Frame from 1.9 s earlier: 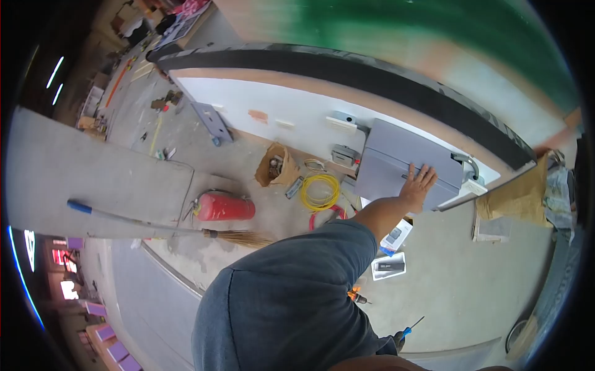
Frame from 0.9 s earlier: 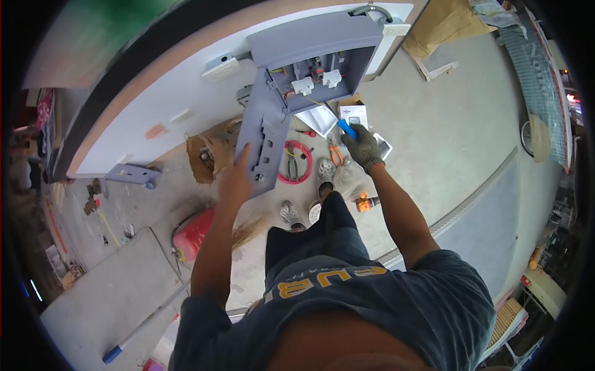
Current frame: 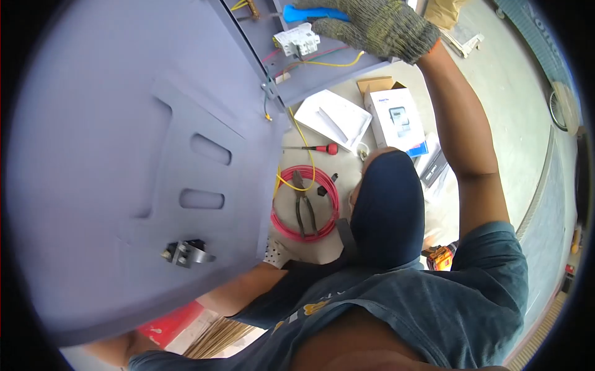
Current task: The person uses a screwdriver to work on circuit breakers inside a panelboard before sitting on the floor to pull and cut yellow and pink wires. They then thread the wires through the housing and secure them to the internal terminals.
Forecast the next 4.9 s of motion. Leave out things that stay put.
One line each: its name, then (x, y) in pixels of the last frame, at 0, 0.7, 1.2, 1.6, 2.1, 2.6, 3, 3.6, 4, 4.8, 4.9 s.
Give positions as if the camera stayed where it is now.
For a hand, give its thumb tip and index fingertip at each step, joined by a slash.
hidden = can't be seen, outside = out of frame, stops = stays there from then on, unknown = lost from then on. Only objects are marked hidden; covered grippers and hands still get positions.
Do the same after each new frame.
gray panelboard door: (149, 167) (141, 149) (134, 165) stops
blue-handled screwdriver: (296, 13) (342, 64) (304, 1) (294, 3) outside outside (389, 31) (371, 13) (347, 20) (392, 1) outside
coil of yellow wire: (279, 181) (279, 181) (279, 181) (253, 44) (253, 40) (316, 36) (322, 70) (255, 61) (250, 71) (293, 71) (289, 69)
right hand: (322, 31)/(303, 4) (357, 77)/(351, 64) (298, 29)/(296, 16) (290, 16)/(293, 4) outside (333, 34)/(329, 23) (358, 78)/(349, 61) (352, 51)/(345, 44) (348, 60)/(348, 51) (373, 35)/(359, 28) (360, 24)/(349, 18)

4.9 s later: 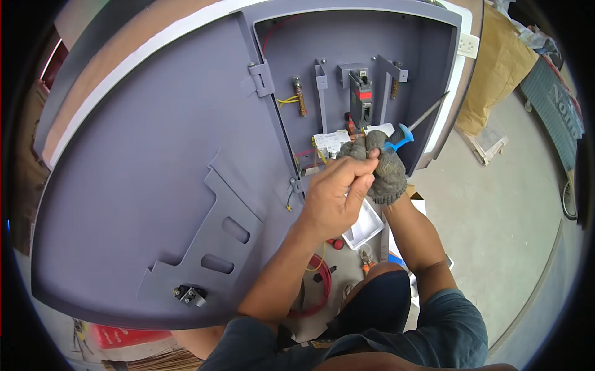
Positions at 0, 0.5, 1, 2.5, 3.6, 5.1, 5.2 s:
blue-handled screwdriver: (405, 134) (364, 162) (327, 127) (317, 115) (310, 111) (325, 107) (336, 106)
coil of yellow wire: (322, 158) (293, 131) (294, 129) (292, 141) (292, 142) (299, 274) (306, 273)
left hand: (370, 176)/(372, 164) (292, 63)/(288, 59) (290, 66)/(283, 63) (285, 70)/(285, 70) (285, 68)/(286, 68) (287, 82)/(288, 74) (300, 63)/(293, 56)
right hand: (378, 163)/(372, 152) (353, 177)/(354, 172) (336, 150)/(335, 126) (325, 129)/(328, 111) (313, 122)/(317, 119) (322, 145)/(320, 119) (327, 144)/(327, 122)

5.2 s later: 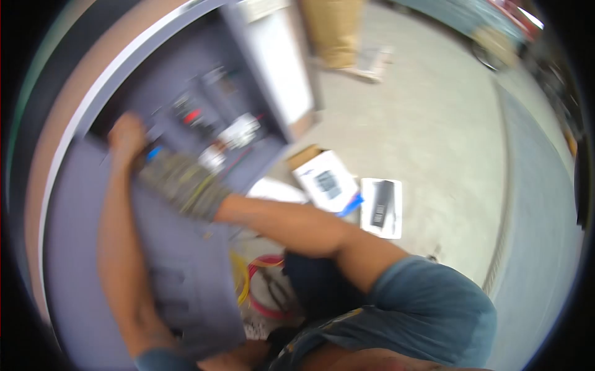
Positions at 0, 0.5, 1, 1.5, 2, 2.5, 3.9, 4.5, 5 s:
blue-handled screwdriver: (153, 153) (148, 152) (145, 172) (145, 164) (146, 163) (145, 161) (147, 163) (138, 171) (143, 168)
coil of yellow wire: (240, 276) (240, 282) (233, 288) stops
left hand: (141, 127)/(135, 125) (143, 133)/(141, 129) (133, 134)/(134, 132) (131, 141)/(133, 131) (132, 140)/(136, 133) (135, 140)/(139, 136) (136, 141)/(142, 141) stops
right hand: (165, 181)/(156, 167) (155, 187)/(142, 172) (163, 192)/(153, 184) (164, 191)/(150, 185) (165, 189)/(151, 179) (166, 185)/(157, 173) (167, 176)/(168, 163) (154, 188)/(149, 177) (159, 180)/(156, 169)

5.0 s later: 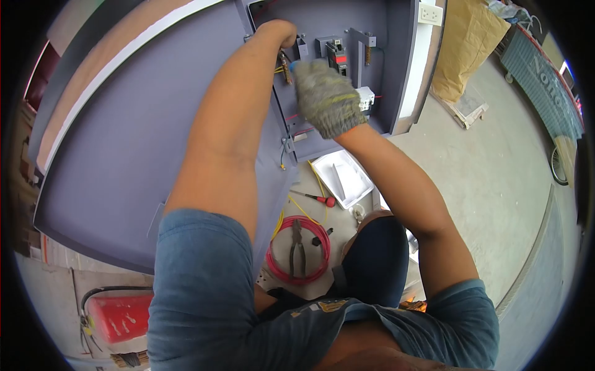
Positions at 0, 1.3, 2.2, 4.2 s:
blue-handled screwdriver: (292, 66) (310, 53) hidden hidden
right hand: (302, 86)/(304, 75) (303, 69)/(321, 65) (283, 82)/(284, 78) unknown

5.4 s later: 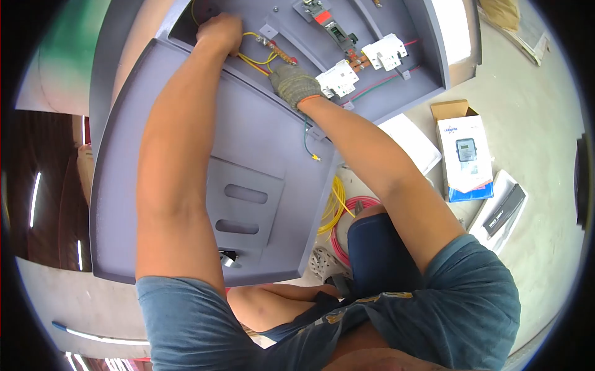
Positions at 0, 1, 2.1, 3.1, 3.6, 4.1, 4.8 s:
gray panelboard door: (223, 172) (223, 172) (219, 207) (420, 131) (430, 85) (377, 64) (377, 64)
coil of yellow wire: (256, 65) hidden (327, 213) (327, 213) (298, 216) (297, 221) (285, 233)

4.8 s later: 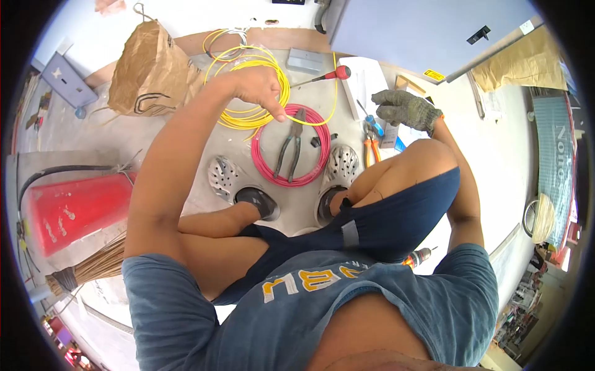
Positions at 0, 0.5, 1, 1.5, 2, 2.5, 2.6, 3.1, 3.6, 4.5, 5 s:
coil of yellow wire: (249, 97) (244, 101) (240, 102) (245, 100) (242, 82) (242, 76) (243, 74) (244, 74) (244, 71) (244, 69) (232, 70)
red-handled screwdriver: (329, 76) (329, 76) (310, 77) (288, 115) stops
left hand: (283, 120)/(257, 98) (290, 117)/(263, 96) (285, 121)/(259, 98) (265, 114)/(238, 89) (221, 52)/(214, 42) (281, 34)/(284, 38) (281, 31)/(281, 32) (300, 10)/(295, 7) (308, 14)/(303, 13) (319, 14)/(317, 10) (313, 13)/(309, 12)
right hand: (382, 114)/(376, 101) (345, 76)/(355, 74) (317, 75)/(326, 66) (328, 69)/(342, 65) (310, 46)/(307, 49) (303, 36)/(297, 38) (303, 35)/(296, 36) (302, 30)/(298, 31) (309, 29)/(304, 26) (323, 25)/(318, 24) (297, 46)/(301, 44)

